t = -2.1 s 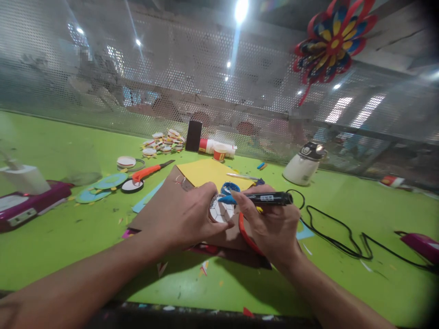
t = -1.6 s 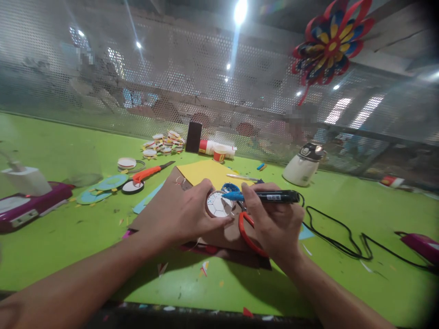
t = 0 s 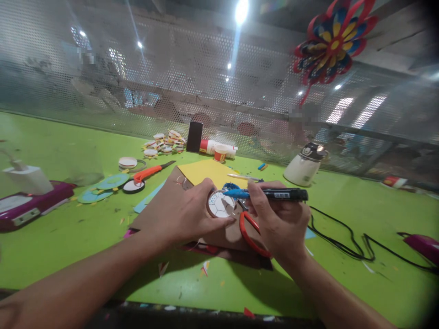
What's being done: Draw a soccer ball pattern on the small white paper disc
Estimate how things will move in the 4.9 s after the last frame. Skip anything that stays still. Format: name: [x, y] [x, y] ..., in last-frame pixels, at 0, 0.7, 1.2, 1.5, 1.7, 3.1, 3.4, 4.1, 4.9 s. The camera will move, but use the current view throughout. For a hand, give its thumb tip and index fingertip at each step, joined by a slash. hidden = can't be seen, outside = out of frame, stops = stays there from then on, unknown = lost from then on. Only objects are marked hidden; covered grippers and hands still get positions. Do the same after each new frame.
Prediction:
white paper disc with soccer pattern: [221, 205] [221, 205] [220, 205] [220, 205] [220, 204] hidden hidden [220, 202] [222, 196]
black and blue marker pen: [266, 194] [262, 195] [258, 198] [259, 197] [260, 197] [261, 194] [258, 194] [283, 185] [257, 196]
right hand: [248, 185]/[250, 192] [244, 188]/[246, 194] [238, 192]/[240, 195] [239, 193]/[243, 195] [239, 193]/[244, 195] [244, 192]/[244, 191] [239, 194]/[241, 192] [262, 180]/[260, 171] [239, 196]/[236, 188]

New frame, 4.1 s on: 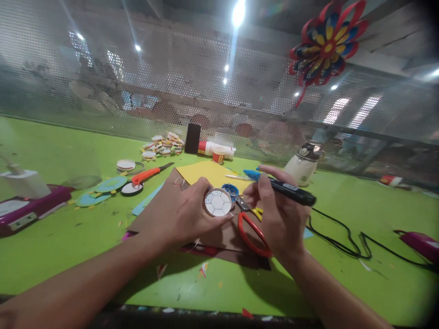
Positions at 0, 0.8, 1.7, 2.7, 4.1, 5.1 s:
black and blue marker pen: [278, 186] [253, 197] [275, 195] [257, 199] [255, 198] [261, 198]
left hand: [229, 213]/[211, 197] [227, 211]/[216, 178] [222, 209]/[210, 190] [226, 219]/[216, 202] stops
right hand: [257, 181]/[256, 172] [235, 197]/[232, 189] [250, 194]/[244, 183] [237, 199]/[234, 191] [237, 194]/[235, 192] [241, 194]/[239, 191]

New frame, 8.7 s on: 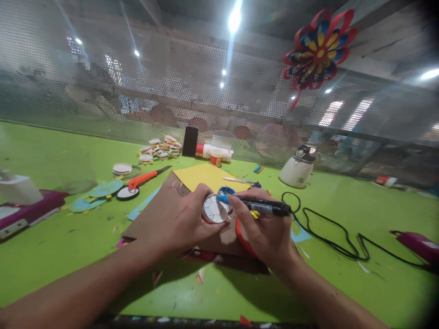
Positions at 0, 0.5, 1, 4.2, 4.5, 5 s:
white paper disc with soccer pattern: [215, 208] [215, 207] [215, 208] [206, 196] [207, 195] [209, 198]
black and blue marker pen: [254, 204] [260, 204] [258, 204] [242, 189] stops
left hand: [222, 219]/[209, 206] [225, 217]/[209, 203] [225, 218]/[209, 204] [209, 205]/[206, 191] [215, 204]/[207, 189] [216, 205]/[208, 195]
right hand: [233, 200]/[235, 200] [239, 195]/[239, 199] [237, 195]/[237, 199] [232, 186]/[231, 190] stops

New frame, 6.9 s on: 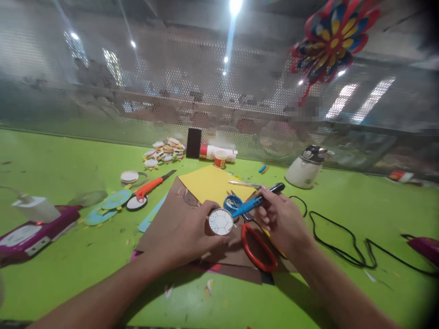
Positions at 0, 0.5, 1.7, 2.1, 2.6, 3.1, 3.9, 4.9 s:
black and blue marker pen: [258, 201] [267, 201] [259, 212] [257, 214] [256, 215] [255, 216] [257, 215] [255, 220]
right hand: [260, 187]/[261, 201] [269, 191]/[264, 197] [253, 208]/[250, 209] [251, 215]/[249, 209] [249, 216]/[247, 211] [249, 216]/[246, 211] [250, 216]/[247, 211] [246, 222]/[243, 216]

